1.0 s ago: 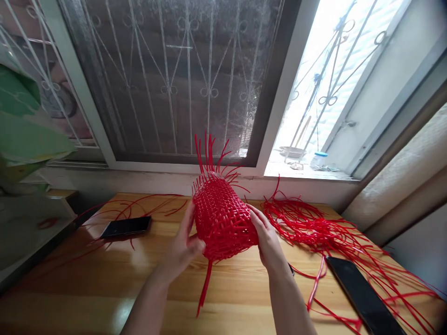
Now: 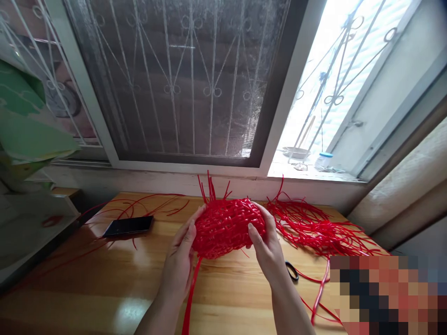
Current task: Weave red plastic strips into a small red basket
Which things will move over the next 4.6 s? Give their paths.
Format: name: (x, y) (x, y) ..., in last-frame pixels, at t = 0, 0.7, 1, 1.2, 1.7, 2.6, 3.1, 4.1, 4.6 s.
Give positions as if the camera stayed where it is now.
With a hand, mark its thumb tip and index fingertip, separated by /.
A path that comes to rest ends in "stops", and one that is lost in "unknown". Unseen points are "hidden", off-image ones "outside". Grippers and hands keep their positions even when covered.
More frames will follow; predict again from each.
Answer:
red woven basket: (227, 227) (226, 250) (226, 254) (228, 257) (229, 259) (231, 257) (232, 260) (236, 262) (235, 262)
left hand: (197, 221)/(203, 209) (227, 252)/(217, 225) (230, 257)/(226, 239) (234, 262)/(228, 243) (230, 258)/(234, 238) (233, 264)/(231, 239) (229, 265)/(235, 244) (234, 266)/(234, 239) (233, 267)/(233, 241)
right hand: (250, 224)/(254, 204) (255, 216)/(246, 219) (243, 254)/(240, 241) (232, 258)/(233, 263) (242, 246)/(240, 250) (253, 244)/(249, 251) (238, 272)/(233, 268) (262, 235)/(251, 226) (263, 242)/(254, 232)

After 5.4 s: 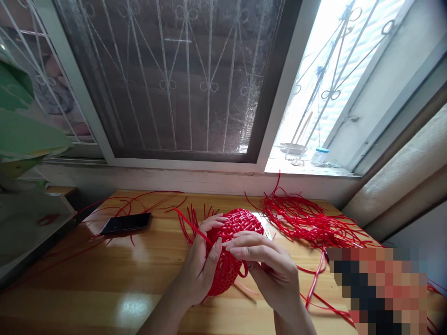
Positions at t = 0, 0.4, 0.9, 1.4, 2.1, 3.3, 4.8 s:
left hand: (216, 239)/(223, 226) (213, 237)/(218, 223) (216, 240)/(220, 225) (223, 252)/(225, 231) (221, 250)/(219, 232) (220, 249)/(221, 240) (231, 257)/(208, 236)
right hand: (243, 253)/(233, 258) (239, 266)/(222, 266) (249, 263)/(236, 264) (245, 238)/(242, 240) (245, 247)/(243, 254) (241, 253)/(244, 264) (221, 246)/(224, 240)

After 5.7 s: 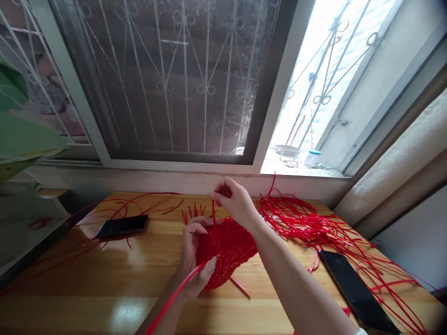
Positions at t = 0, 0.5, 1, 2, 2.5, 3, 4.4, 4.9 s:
left hand: (215, 253)/(207, 234) (230, 254)/(213, 231) unknown
right hand: (210, 195)/(216, 194) (227, 213)/(213, 210) (238, 217)/(220, 214) (245, 244)/(235, 248) (241, 257)/(228, 259) (242, 257)/(227, 254) (219, 221)/(226, 224) (214, 202)/(220, 204)

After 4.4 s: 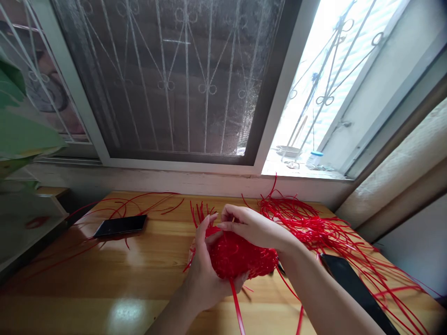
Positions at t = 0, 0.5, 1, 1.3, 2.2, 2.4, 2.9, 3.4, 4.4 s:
red woven basket: hidden hidden (229, 255) (223, 253) (214, 242) (214, 234) (216, 234) (219, 232) (224, 234)
right hand: (219, 223)/(226, 227) (214, 204)/(221, 205) (218, 217)/(222, 208) (208, 218)/(210, 202) (222, 257)/(218, 228) (225, 249)/(219, 225) (226, 246)/(219, 226) (230, 246)/(225, 225) (232, 244)/(232, 219)

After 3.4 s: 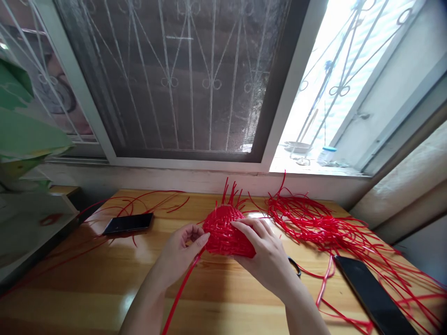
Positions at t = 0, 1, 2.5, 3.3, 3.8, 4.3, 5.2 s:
red woven basket: (226, 233) (231, 234) (232, 234) (236, 242) (237, 245) (214, 218) (208, 214)
left hand: (210, 231)/(205, 240) (228, 255)/(218, 210) (229, 247)/(226, 219) (226, 237)/(225, 222) unknown
right hand: (238, 247)/(232, 225) (239, 245)/(240, 219) (239, 236)/(232, 222) (229, 218)/(235, 228) (223, 231)/(227, 238) (235, 232)/(236, 229) (233, 246)/(238, 241)

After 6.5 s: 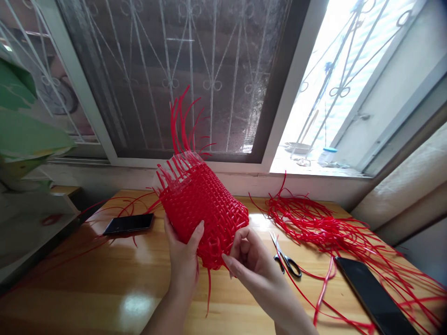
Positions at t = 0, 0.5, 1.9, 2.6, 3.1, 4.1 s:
red woven basket: (203, 210) (212, 216) (234, 254) (234, 257) (230, 253) (222, 246)
left hand: (200, 217)/(171, 204) (211, 223)/(181, 207) (227, 229)/(223, 217) (232, 254)/(230, 234) (218, 234)/(222, 235) (209, 227)/(207, 238)
right hand: (226, 251)/(236, 254) (227, 255)/(232, 254) (232, 228)/(232, 233) (231, 228)/(232, 230) (232, 233)/(229, 231) (240, 225)/(242, 247)

